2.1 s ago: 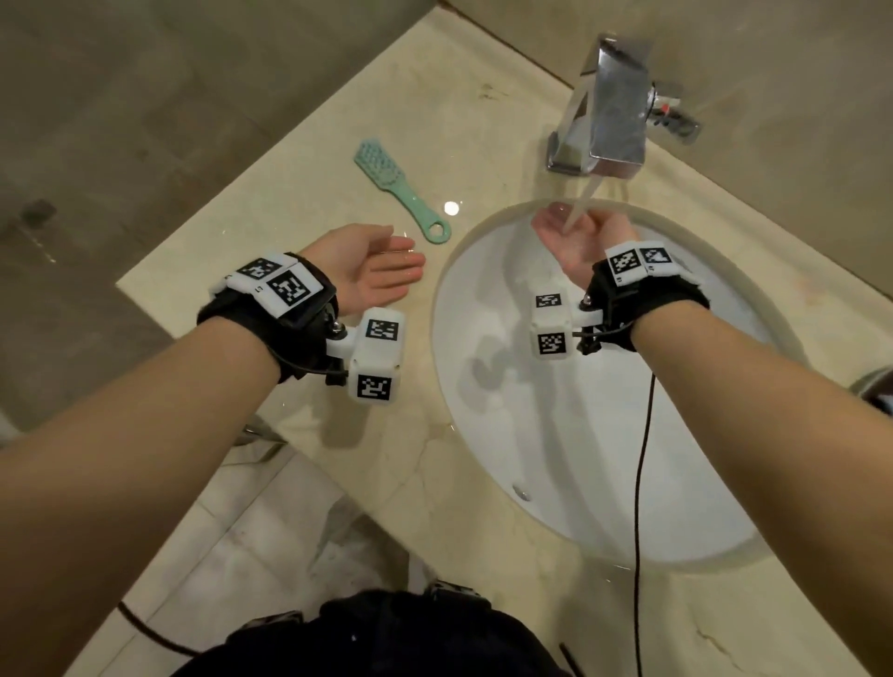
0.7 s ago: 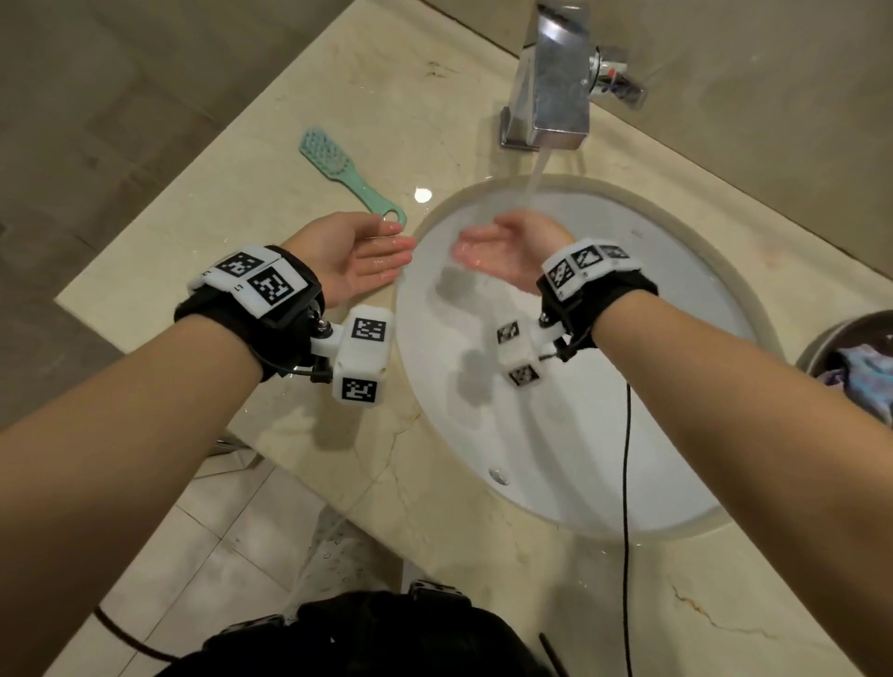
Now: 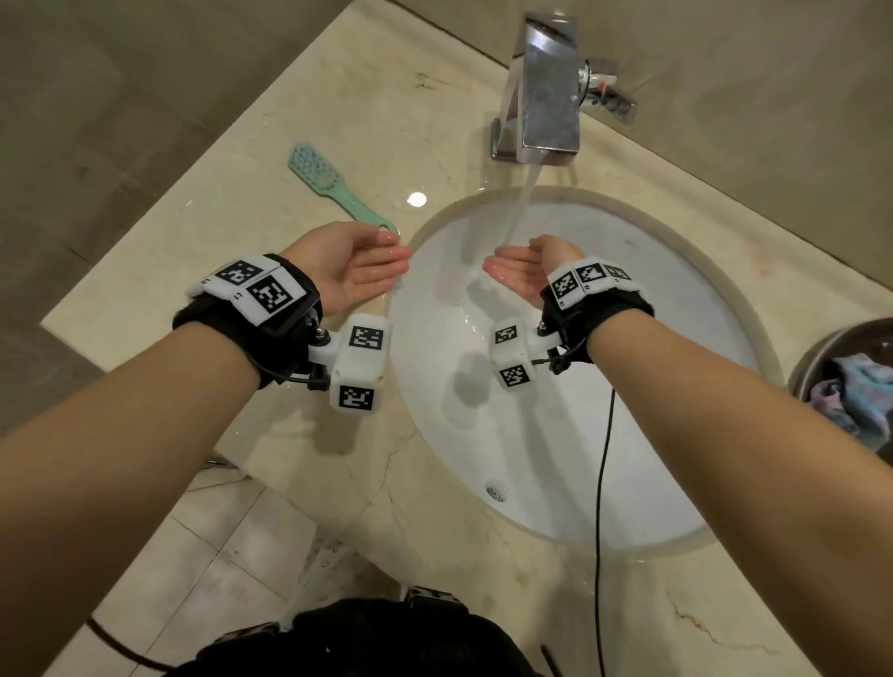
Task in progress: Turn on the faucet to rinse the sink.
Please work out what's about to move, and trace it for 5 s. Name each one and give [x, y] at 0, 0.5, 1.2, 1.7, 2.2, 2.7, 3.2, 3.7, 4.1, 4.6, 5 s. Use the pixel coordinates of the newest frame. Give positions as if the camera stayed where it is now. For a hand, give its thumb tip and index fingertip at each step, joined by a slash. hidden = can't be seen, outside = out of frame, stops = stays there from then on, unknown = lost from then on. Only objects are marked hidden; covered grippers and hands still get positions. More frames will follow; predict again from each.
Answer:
left hand: [386, 234]/[401, 240] [408, 215]/[427, 223] [516, 198]/[534, 210] [538, 201]/[558, 197] [527, 207]/[528, 214] [533, 216]/[548, 203] [550, 223]/[572, 236] [483, 222]/[506, 244] [491, 213]/[503, 238] [508, 212]/[515, 217] [555, 318]/[553, 345]
right hand: [529, 245]/[491, 255] [526, 236]/[501, 235] [725, 342]/[676, 326] [735, 383]/[682, 360] [735, 398]/[687, 377] [740, 385]/[686, 366] [733, 384]/[676, 365] [724, 383]/[671, 368] [726, 388]/[668, 372] [719, 411]/[664, 392] [718, 426]/[663, 405]

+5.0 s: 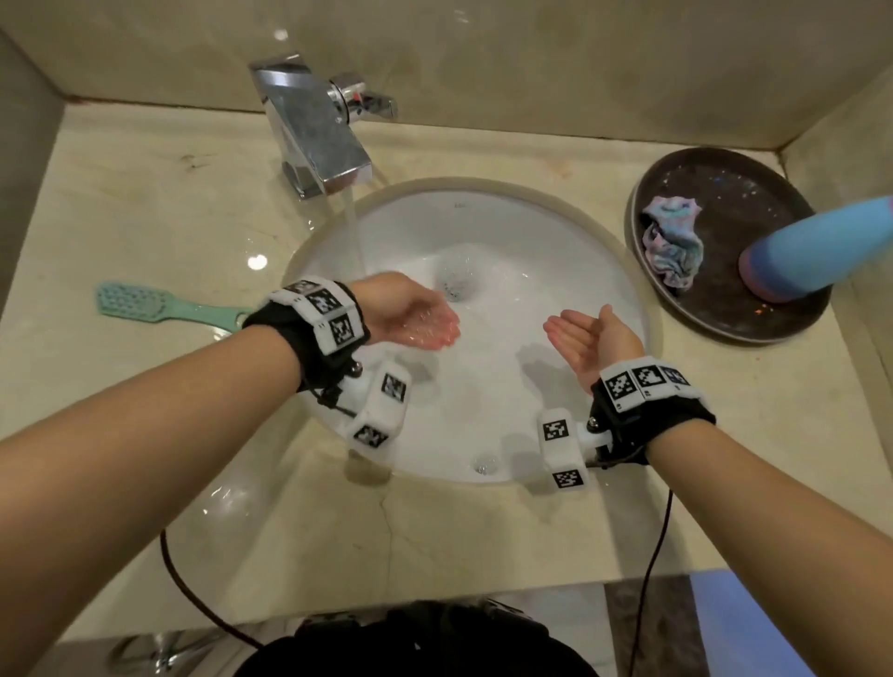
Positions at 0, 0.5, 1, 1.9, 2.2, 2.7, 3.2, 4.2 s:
left hand: [440, 300]/[453, 322] [447, 327]/[449, 346] [352, 239]/[362, 237] [524, 417]/[510, 448] [445, 304]/[453, 328] [370, 241]/[387, 237] [511, 432]/[501, 460] [422, 293]/[440, 316]
right hand: [603, 305]/[559, 315] [594, 318]/[552, 329] [596, 314]/[555, 325] [598, 300]/[559, 312] [595, 303]/[557, 317] [594, 309]/[554, 322] [608, 326]/[567, 338] [604, 320]/[561, 333]

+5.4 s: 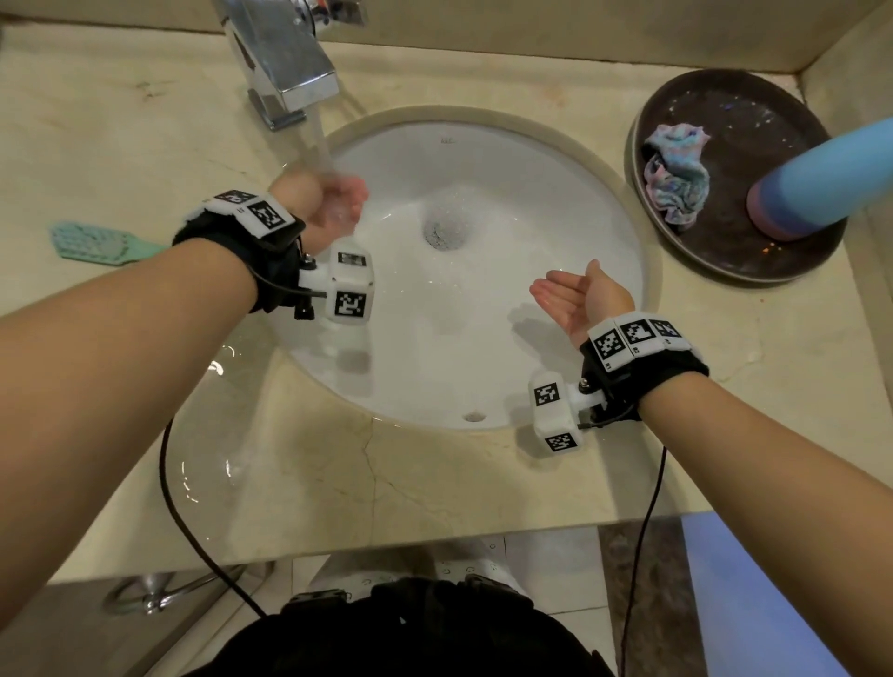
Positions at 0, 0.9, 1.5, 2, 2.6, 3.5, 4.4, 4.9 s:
left hand: [350, 187]/[364, 186] [347, 211]/[377, 229] [449, 282]/[455, 307] [378, 204]/[396, 224] [340, 164]/[349, 154] [268, 190]/[297, 181] [338, 156]/[351, 143] [346, 166]/[372, 156]
right hand: [589, 260]/[546, 276] [602, 262]/[558, 276] [601, 260]/[557, 275] [594, 252]/[553, 269] [571, 215]/[531, 236] [376, 177]/[341, 211] [510, 156]/[489, 167] [557, 185]/[529, 206]

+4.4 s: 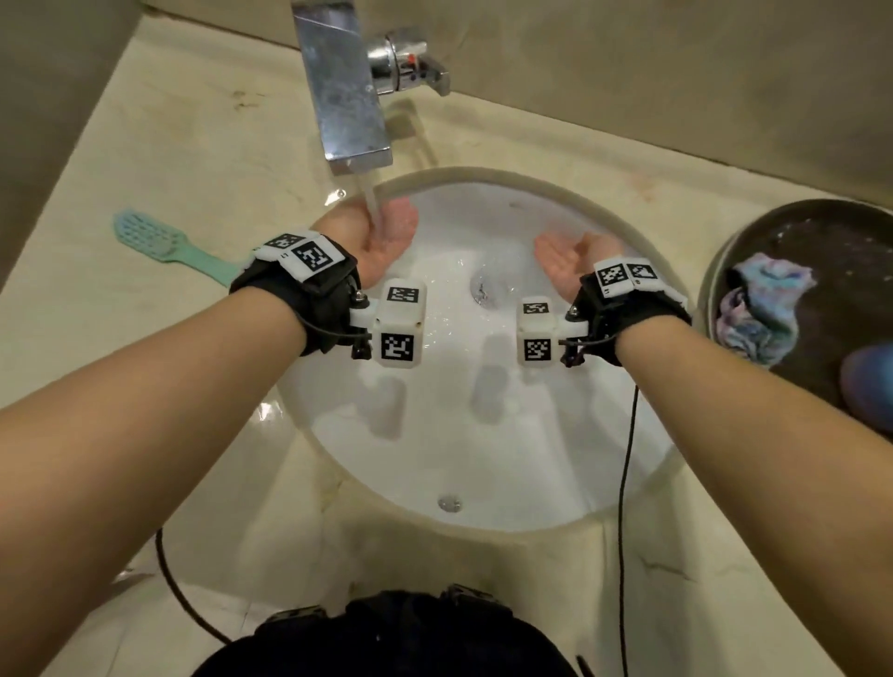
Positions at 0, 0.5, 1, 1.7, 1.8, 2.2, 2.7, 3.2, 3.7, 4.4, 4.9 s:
left hand: [392, 206]/[404, 201] [399, 215]/[424, 215] [374, 235]/[392, 227] [525, 282]/[538, 302] [520, 263]/[542, 276] [373, 230]/[401, 215] [428, 227]/[440, 228] [419, 213]/[444, 225] [386, 221]/[410, 210] [393, 227]/[407, 213] [420, 236]/[436, 235]
right hand: [576, 240]/[553, 241] [618, 283]/[584, 291] [622, 313]/[584, 318] [658, 318]/[617, 319] [659, 320]/[614, 322] [645, 317]/[603, 319] [627, 306]/[588, 310] [644, 305]/[600, 309] [624, 309]/[585, 314] [637, 311]/[598, 317] [625, 306]/[586, 312]

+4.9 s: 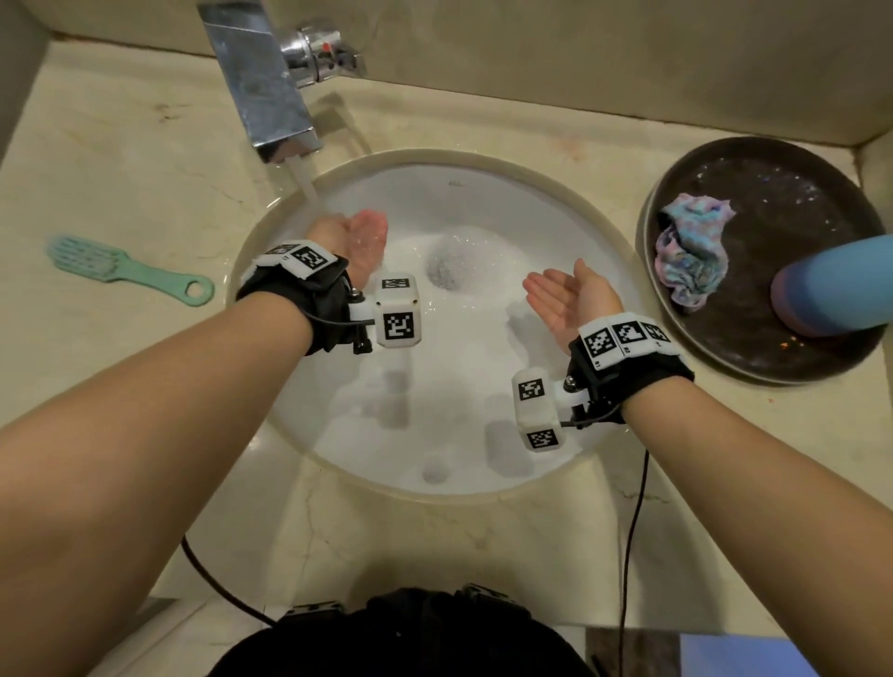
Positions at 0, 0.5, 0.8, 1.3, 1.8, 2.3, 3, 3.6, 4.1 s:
left hand: [366, 223]/[382, 220] [431, 207]/[451, 221] [321, 216]/[352, 211] [400, 279]/[422, 289] [361, 251]/[382, 261] [263, 249]/[275, 255] [231, 221]/[246, 223] [325, 196]/[347, 191] [377, 249]/[406, 254]
right hand: [571, 261]/[537, 274] [609, 259]/[569, 271] [580, 257]/[544, 271] [578, 272]/[542, 285] [585, 281]/[550, 292] [389, 236]/[350, 256] [362, 204]/[329, 199] [570, 230]/[559, 230] [584, 252]/[548, 252]

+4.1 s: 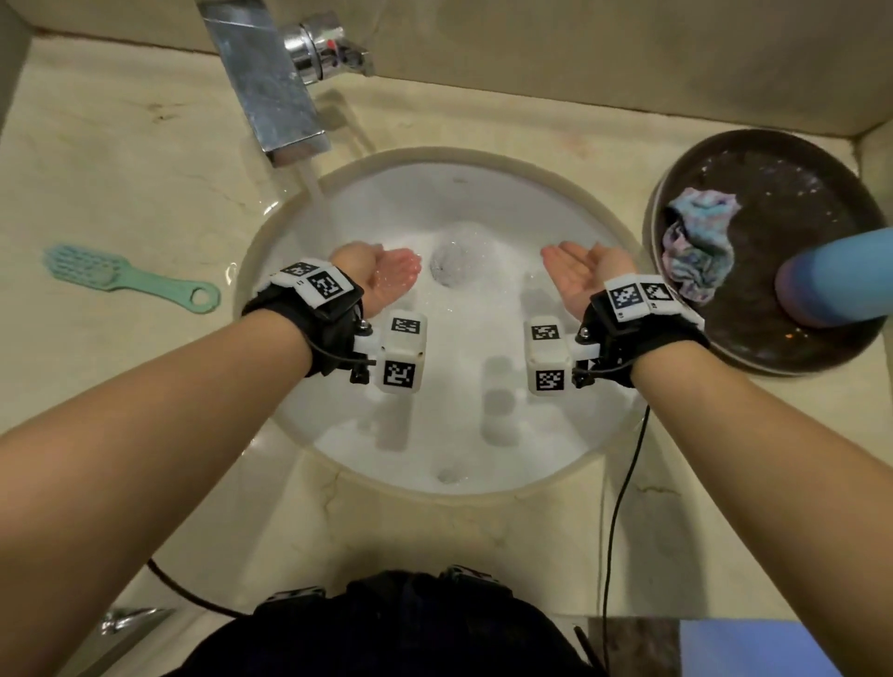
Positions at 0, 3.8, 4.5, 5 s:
left hand: [383, 249]/[413, 254] [370, 228]/[379, 221] [326, 234]/[359, 219] [409, 215]/[415, 214]
right hand: [591, 248]/[554, 248] [580, 295]/[569, 293] [592, 283]/[554, 286] [586, 280]/[548, 284]

